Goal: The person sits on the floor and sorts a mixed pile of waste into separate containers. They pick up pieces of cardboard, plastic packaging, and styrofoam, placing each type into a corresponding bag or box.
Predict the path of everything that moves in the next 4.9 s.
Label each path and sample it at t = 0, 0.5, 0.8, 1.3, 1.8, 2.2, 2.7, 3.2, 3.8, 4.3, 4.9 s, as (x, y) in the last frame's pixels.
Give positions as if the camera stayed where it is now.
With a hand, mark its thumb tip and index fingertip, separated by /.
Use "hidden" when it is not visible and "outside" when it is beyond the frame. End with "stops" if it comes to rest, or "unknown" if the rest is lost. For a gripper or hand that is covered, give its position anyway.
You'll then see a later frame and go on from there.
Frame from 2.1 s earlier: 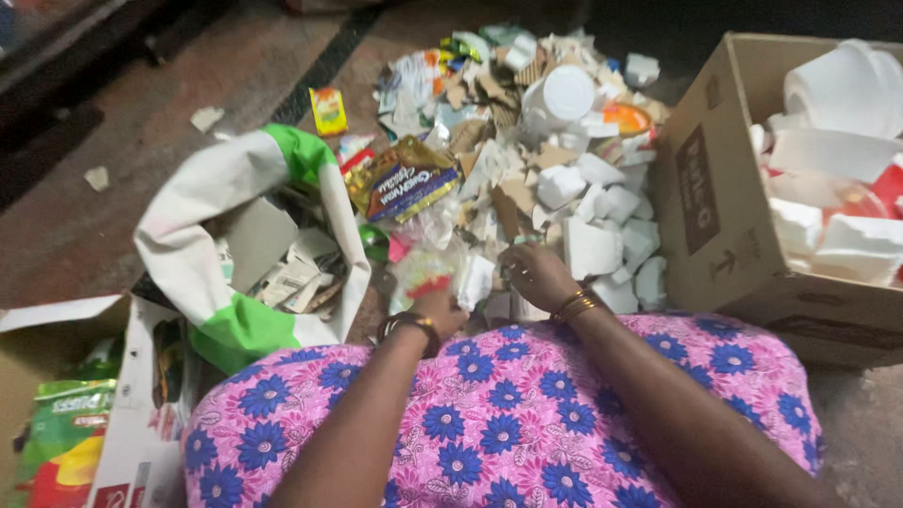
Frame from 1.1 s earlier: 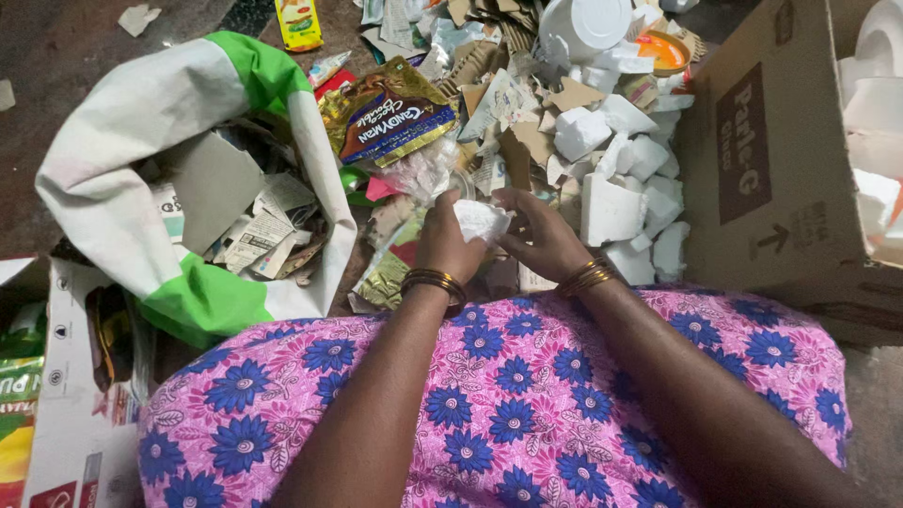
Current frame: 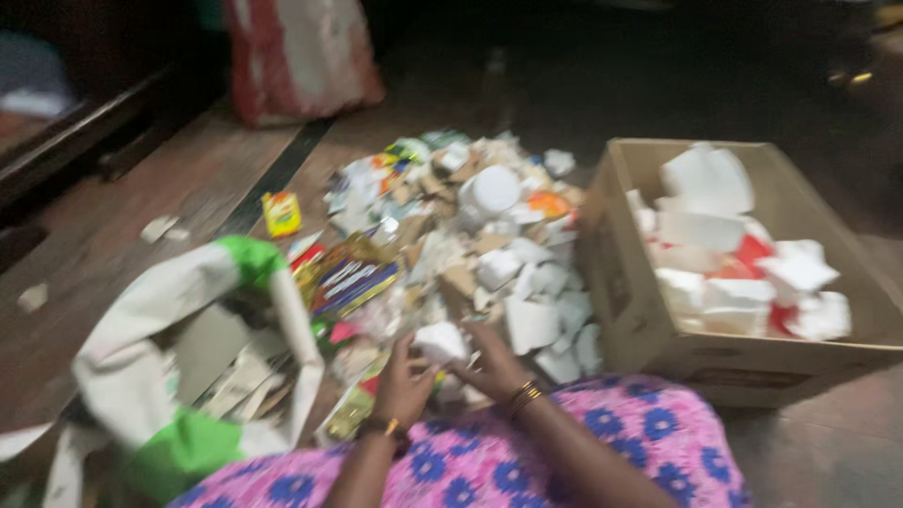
white styrofoam chunk: (440, 343) (670, 254) (767, 212) (845, 206) hidden hidden hidden hidden hidden hidden hidden
square white styrofoam slab: (531, 325) (531, 325) (531, 325) (531, 325) (531, 325) (531, 325) (497, 313) (458, 325) stops
ribbed white styrofoam block: (498, 267) (498, 267) (498, 267) (498, 267) (498, 267) (498, 267) (480, 246) (470, 251) stops
left hand: (434, 370)/(415, 337) (634, 280)/(628, 241) (682, 268)/(677, 239) (453, 325)/(450, 305) (420, 330)/(415, 314) (438, 330)/(432, 312) (462, 344)/(437, 308) (442, 348)/(400, 298) (449, 355)/(422, 306) (438, 357)/(421, 316) (439, 355)/(426, 323)
right hand: (448, 367)/(457, 321) (654, 285)/(684, 247) (769, 217)/(804, 213) (588, 230)/(593, 215) (569, 268)/(571, 279) (555, 256)/(561, 264) (516, 246)/(514, 253) (508, 286)/(511, 267) (570, 337)/(584, 305) (559, 347)/(567, 299) (505, 317)/(499, 279)

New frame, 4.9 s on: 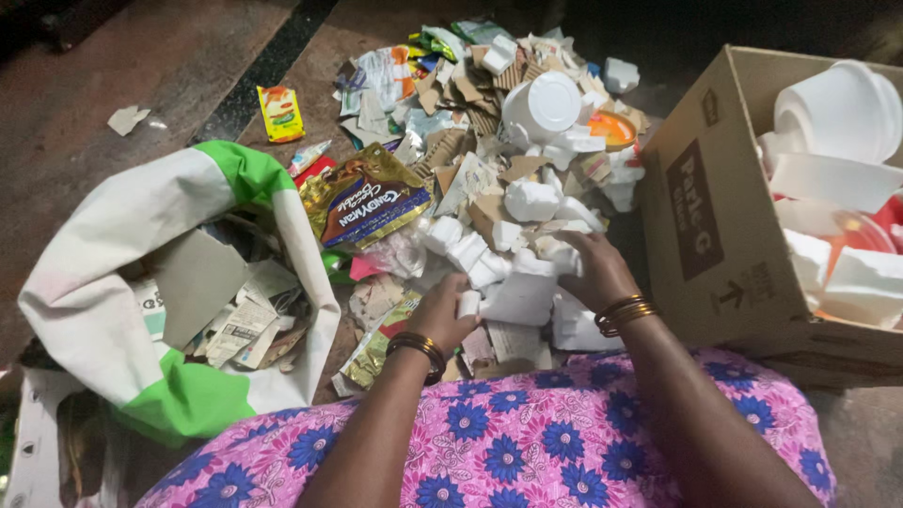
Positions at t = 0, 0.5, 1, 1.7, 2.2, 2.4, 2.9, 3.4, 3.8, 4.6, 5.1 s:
square white styrofoam slab: (519, 296) (488, 287) (488, 306) (458, 305) (478, 326) (471, 330) (408, 248) (424, 258) (422, 261) hidden hidden
ribbed white styrofoam block: (532, 199) (532, 199) (532, 199) (532, 199) (532, 199) (532, 199) (532, 199) (532, 199) (480, 179) (462, 187) (462, 187)
flat white styrofoam piece: (581, 326) (581, 326) (581, 326) (544, 336) (495, 252) (467, 262) stops
left hand: (478, 320)/(463, 281) (482, 302)/(449, 258) (475, 281)/(450, 242) (432, 275)/(446, 264) (473, 297)/(446, 284) (467, 306)/(448, 289) (423, 264)/(385, 223) (449, 278)/(402, 226) (453, 277)/(402, 228) (448, 274)/(401, 226) (434, 268)/(403, 228)
right hand: (560, 281)/(557, 235) (492, 265)/(491, 228) (509, 267)/(489, 233) (555, 341)/(539, 320) (527, 240)/(526, 230) (578, 232)/(589, 213) (583, 229)/(604, 201) (573, 220)/(583, 200) (506, 202)/(513, 179) (541, 206)/(544, 190) (524, 208)/(521, 179)

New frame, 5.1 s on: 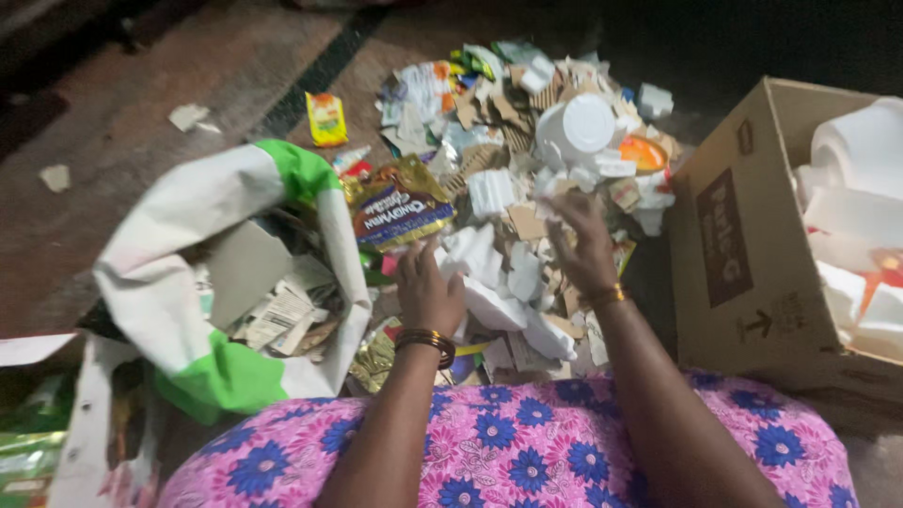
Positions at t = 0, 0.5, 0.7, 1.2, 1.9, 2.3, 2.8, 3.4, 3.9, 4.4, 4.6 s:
square white styrofoam slab: hidden (454, 314) (450, 317) (425, 306) (571, 307) (864, 217) (877, 177) stops
flat white styrofoam piece: (492, 305) (500, 335) (502, 334) (496, 326) (496, 326) (496, 326) (496, 326) (496, 326) (481, 312) (489, 316) (495, 316)
long white styrofoam strip: (549, 336) (560, 370) (561, 371) (565, 382) hidden hidden hidden hidden hidden hidden hidden
left hand: (460, 276)/(434, 236) (440, 315)/(421, 282) (442, 317)/(418, 289) (398, 311)/(380, 311) (563, 314)/(540, 289) (853, 242)/(852, 185) (716, 220)/(708, 196) (439, 305)/(429, 285) (459, 317)/(450, 281) (461, 317)/(455, 287) (471, 315)/(464, 291)
right hand: (553, 226)/(552, 198) (560, 327)/(544, 308) (558, 325)/(545, 313) (553, 329)/(545, 319) (606, 372)/(640, 294) (901, 268)/outside outside (550, 302)/(537, 289) (508, 334)/(497, 302) (513, 336)/(502, 307) (518, 332)/(510, 299)

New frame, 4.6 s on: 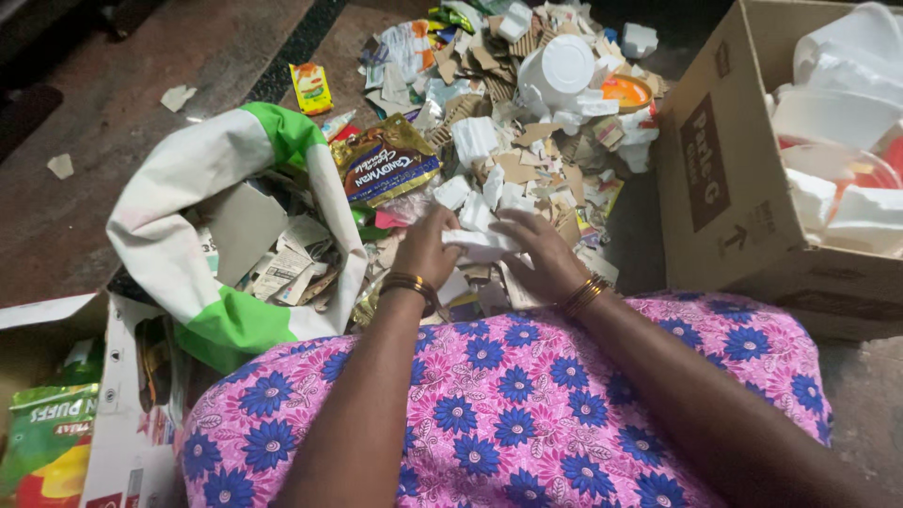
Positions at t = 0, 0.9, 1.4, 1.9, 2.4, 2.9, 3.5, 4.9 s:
flat white styrofoam piece: (480, 243) outside hidden hidden hidden hidden hidden hidden
tapered white styrofoam piece: hidden (452, 259) (452, 259) (452, 259) (452, 259) (452, 243) (459, 202) (833, 141)
left hand: (460, 249)/(451, 225) (823, 156)/(811, 109) (763, 190)/(766, 164) (427, 245)/(423, 225) (444, 250)/(438, 228) (445, 261)/(433, 230) (456, 217)/(445, 187) (809, 166)/(780, 137)
right hand: (504, 259)/(493, 227) (892, 179)/outside outside (524, 230)/(517, 214) (499, 236)/(489, 226) (488, 246)/(478, 235) (483, 238)/(484, 200) (887, 147)/outside

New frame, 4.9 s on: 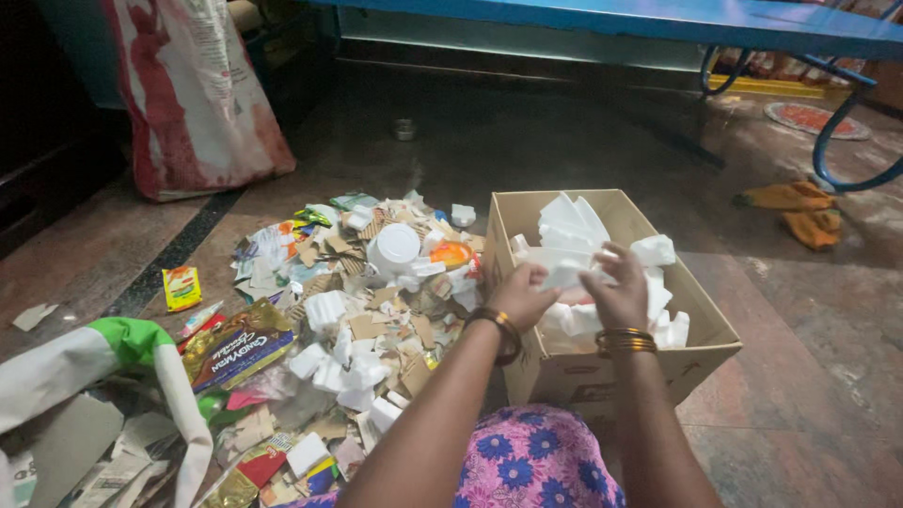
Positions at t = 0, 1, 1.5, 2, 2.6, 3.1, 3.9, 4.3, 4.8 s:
small white styrofoam square: (306, 453) (306, 453) (306, 453) (324, 398) (325, 394) (315, 389) (283, 388) (449, 325) hidden
small white styrofoam lump: hidden (342, 355) (342, 355) (336, 361) (332, 360) (342, 370) (347, 353) (477, 303) (638, 269)
angular white styrofoam lump: hidden hidden hidden hidden hidden hidden (320, 392) (313, 461) (313, 461)
left hand: (559, 289)/(542, 271) (322, 426)/(314, 397) (323, 441)/(310, 405) (327, 416)/(314, 386) (327, 415)/(316, 378) (319, 407)/(309, 368) (297, 403)/(265, 384) (459, 339)/(441, 322) (551, 279)/(519, 240)
right hand: (586, 273)/(607, 246) (389, 369)/(391, 365) (411, 366)/(417, 362) (386, 380)/(387, 361) (367, 387)/(367, 370) (362, 384)/(367, 369) (378, 361)/(381, 342) (490, 310)/(499, 298) (618, 259)/(625, 248)

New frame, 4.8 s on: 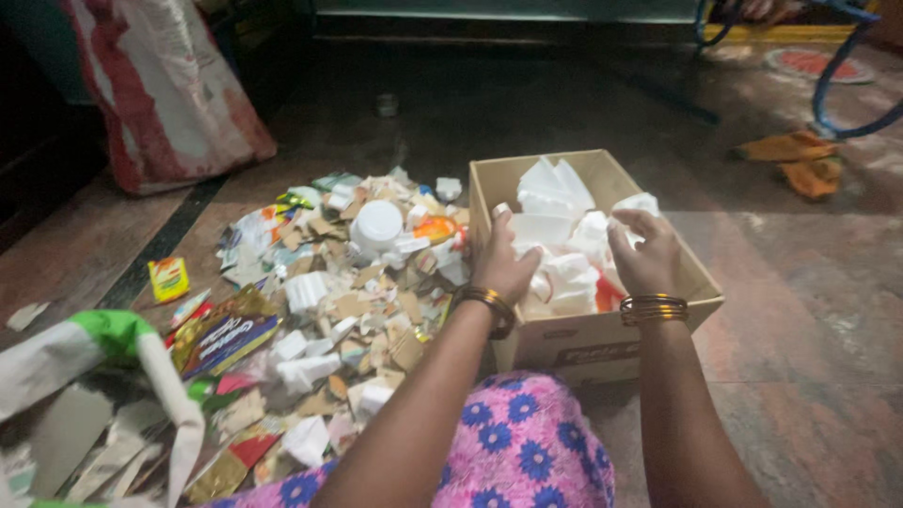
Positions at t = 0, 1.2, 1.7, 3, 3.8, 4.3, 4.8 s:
angular white styrofoam lump: (305, 440) (304, 407) (294, 352) (605, 189) hidden hidden hidden
red and gold wrapper: (233, 466) (233, 466) (233, 466) (233, 466) (233, 466) (245, 428) (257, 394)
left hand: (542, 249)/(508, 210) (338, 430)/(334, 408) (353, 371)/(338, 347) (569, 249)/(557, 223) (283, 402)/(279, 384) (301, 427)/(291, 412) (291, 404)/(279, 368)
right hand: (609, 225)/(617, 213) (370, 354)/(365, 347) (350, 363)/(346, 346) (604, 202)/(620, 195) (317, 378)/(306, 377) (315, 401)/(321, 385) (297, 372)/(297, 359)

